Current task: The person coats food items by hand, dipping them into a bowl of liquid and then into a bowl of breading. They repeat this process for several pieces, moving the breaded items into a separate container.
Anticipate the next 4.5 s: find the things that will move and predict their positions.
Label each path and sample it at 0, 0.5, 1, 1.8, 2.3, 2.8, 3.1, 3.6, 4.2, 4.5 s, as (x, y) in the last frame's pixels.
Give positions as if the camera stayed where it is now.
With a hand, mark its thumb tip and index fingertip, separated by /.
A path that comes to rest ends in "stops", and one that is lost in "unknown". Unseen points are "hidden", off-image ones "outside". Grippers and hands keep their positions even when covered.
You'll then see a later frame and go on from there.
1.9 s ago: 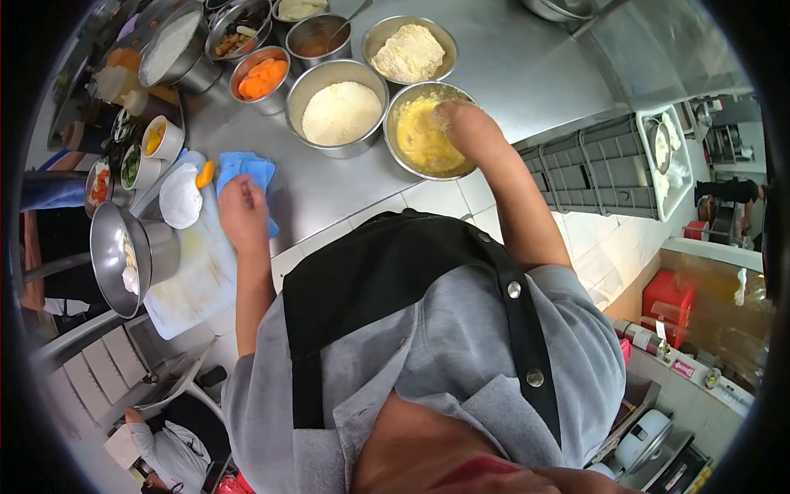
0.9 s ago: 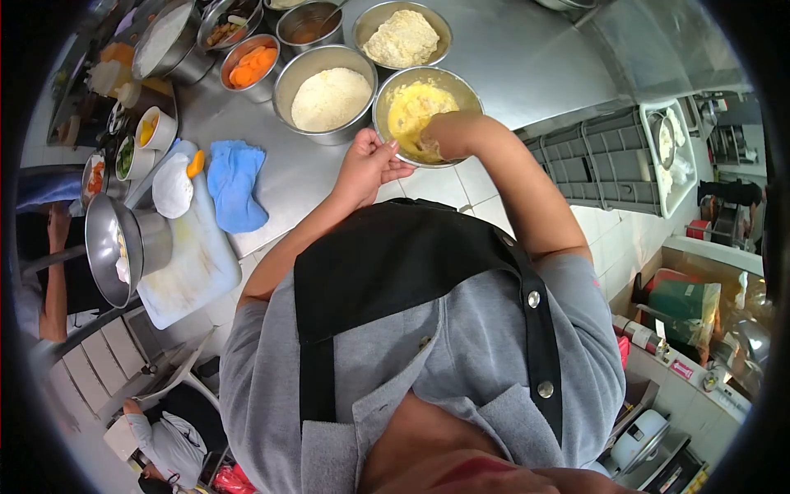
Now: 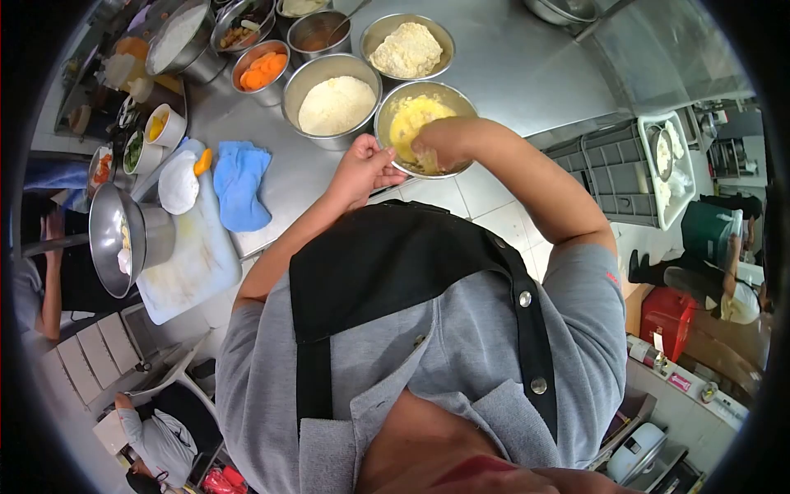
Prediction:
blue cloth: (241, 185) (241, 185) (241, 185) (241, 185) (241, 185) (241, 185) (241, 185) (241, 185) (246, 128) (271, 133)
steel bowl of beaten egg: (427, 130) (429, 130) (428, 129) (406, 127) stops
coated meat slice: (425, 156) (421, 154) (428, 93) (332, 69) (329, 112) (329, 106) (314, 110) hidden hidden hidden
left hand: (392, 148)/(381, 152) (393, 149)/(382, 153) (395, 147)/(386, 153) (285, 170)/(283, 166) (241, 177)/(236, 178) (241, 179)/(238, 181) (242, 179)/(238, 181) (259, 138)/(252, 133) (251, 146)/(243, 119) (284, 126)/(288, 104)
right hand: (450, 164)/(421, 154) (441, 164)/(414, 152) (440, 100)/(424, 72) (344, 81)/(329, 54) (357, 116)/(339, 92) (329, 102)/(321, 81) (321, 113)/(318, 95) (326, 125)/(311, 116) (332, 110)/(322, 95) (331, 108)/(323, 96)

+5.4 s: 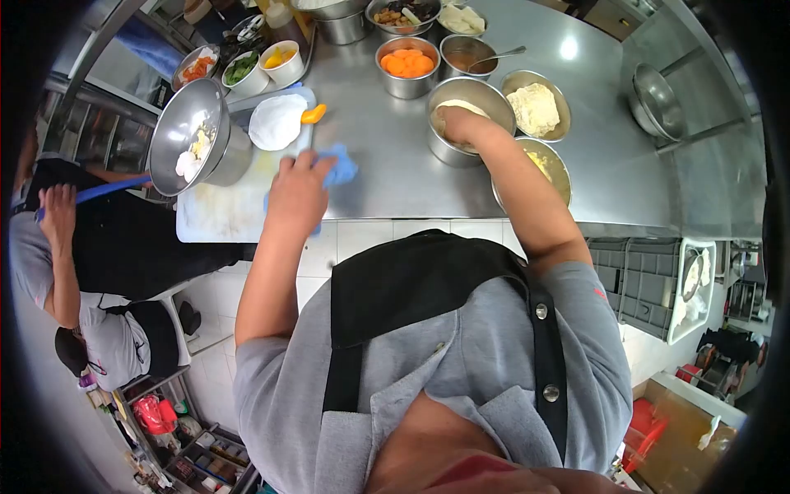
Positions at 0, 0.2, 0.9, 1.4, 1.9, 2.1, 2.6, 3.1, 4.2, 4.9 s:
blue cloth: (323, 173) (302, 151) (308, 157) stops
steel bowl of breading: (470, 121) (470, 121) (446, 136) stops
coated meat slice: hidden hidden (423, 145) (429, 137) (425, 128) (426, 137) (426, 133) (427, 136) hidden (423, 138)
left hand: (319, 189)/(332, 162) (350, 162)/(354, 135) (417, 146)/(398, 134) (336, 129)/(331, 123) (332, 143)/(328, 143) (333, 141)/(329, 143) (333, 144)/(328, 146) (334, 144)/(329, 146) (361, 141)/(359, 133) (363, 165)/(364, 157)
right hand: (454, 126)/(445, 111) (470, 110)/(457, 101) (430, 165)/(423, 139) (457, 153)/(436, 141) (435, 133)/(429, 127) (435, 136)/(435, 133) (435, 137)/(435, 130) (435, 146)/(430, 125) (430, 159)/(435, 138) (435, 143)/(431, 138)

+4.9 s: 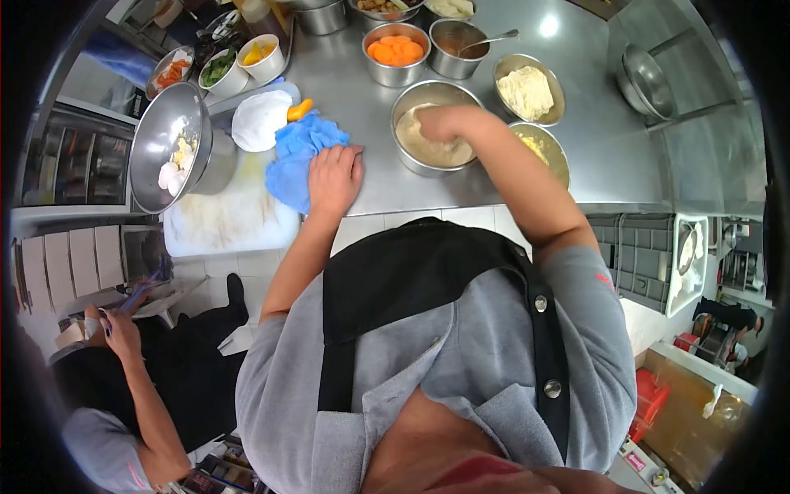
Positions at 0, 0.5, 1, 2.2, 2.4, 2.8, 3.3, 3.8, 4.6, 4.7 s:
coated meat slice: (417, 127) (420, 125) (423, 123) (420, 123) (427, 125) (421, 126) (418, 122) (424, 118) (514, 87) (511, 85)
right hand: (431, 132)/(425, 127) (430, 136)/(424, 123) (437, 123)/(430, 105) (434, 138)/(432, 118) (441, 131)/(435, 113) (438, 128)/(432, 121) (431, 130)/(424, 117) (441, 132)/(435, 122) (522, 87)/(521, 70) (515, 90)/(515, 72)

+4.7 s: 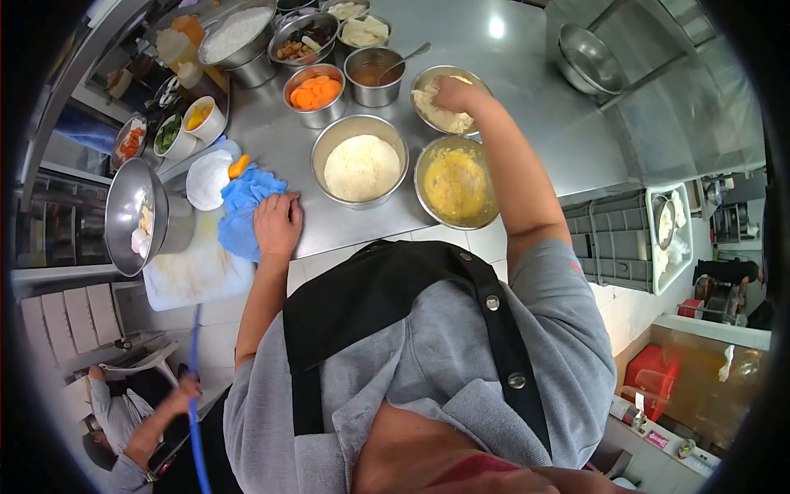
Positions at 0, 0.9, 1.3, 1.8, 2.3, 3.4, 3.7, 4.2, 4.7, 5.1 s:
coated meat slice: (432, 100) (450, 102) stops
coated meat slice: hidden hidden hidden (452, 176) (442, 181) (464, 176) (478, 151) (462, 137) (348, 173) (354, 172)
left hand: (294, 203)/(294, 199) (295, 204)/(296, 198) (396, 239)/(401, 238) (437, 204)/(430, 206) (440, 203)/(433, 202) (433, 201)/(422, 203) (430, 207)/(423, 209) (359, 235)/(357, 230) (297, 227)/(296, 223) (265, 212)/(261, 208)
right hand: (435, 105)/(436, 86) (485, 139)/(475, 120) (466, 170)/(452, 155) (455, 189)/(454, 170) (442, 199)/(439, 180) (478, 180)/(468, 159) (493, 160)/(484, 144) (472, 148)/(461, 127) (372, 163)/(352, 159) (383, 176)/(361, 153)

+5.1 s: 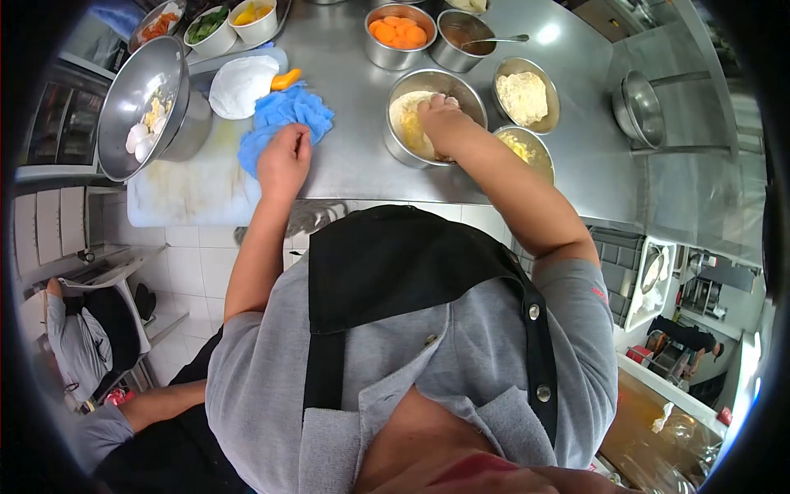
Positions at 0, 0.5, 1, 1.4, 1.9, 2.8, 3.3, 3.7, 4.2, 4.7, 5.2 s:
coated meat slice: (413, 126) (419, 110) (415, 116) (412, 116) (408, 116) (411, 114) (408, 115) (408, 114) (413, 118) (410, 111) hidden
left hand: (307, 138)/(304, 133) (315, 142)/(313, 140) stops
right hand: (443, 141)/(428, 110) (432, 118)/(419, 85) (422, 117)/(419, 101) (411, 135)/(407, 111) (423, 120)/(411, 102) (419, 136)/(419, 108) (422, 123)/(416, 115) (422, 123)/(416, 118) (426, 136)/(424, 111) (424, 120)/(416, 109) (421, 130)/(426, 115)

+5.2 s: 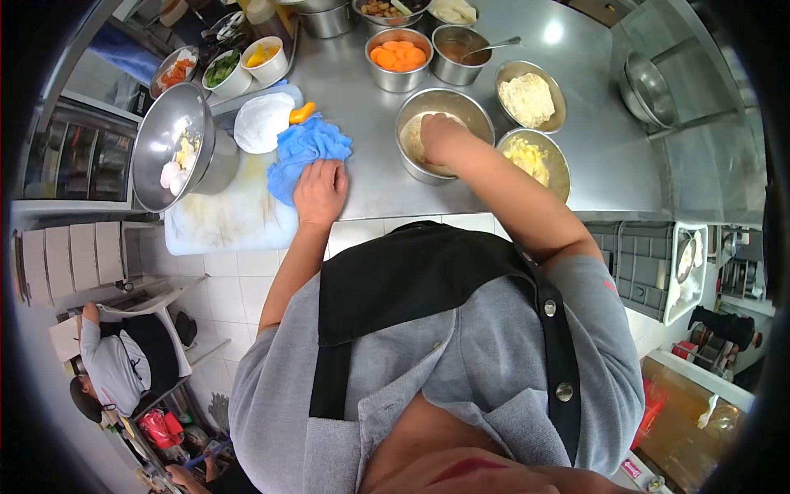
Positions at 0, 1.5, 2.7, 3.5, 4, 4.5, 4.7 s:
right hand: (433, 145)/(436, 131) (439, 146)/(439, 129) (432, 143)/(431, 139) (448, 131)/(444, 113) (437, 137)/(431, 130) (444, 148)/(442, 130) (441, 140)/(444, 123)

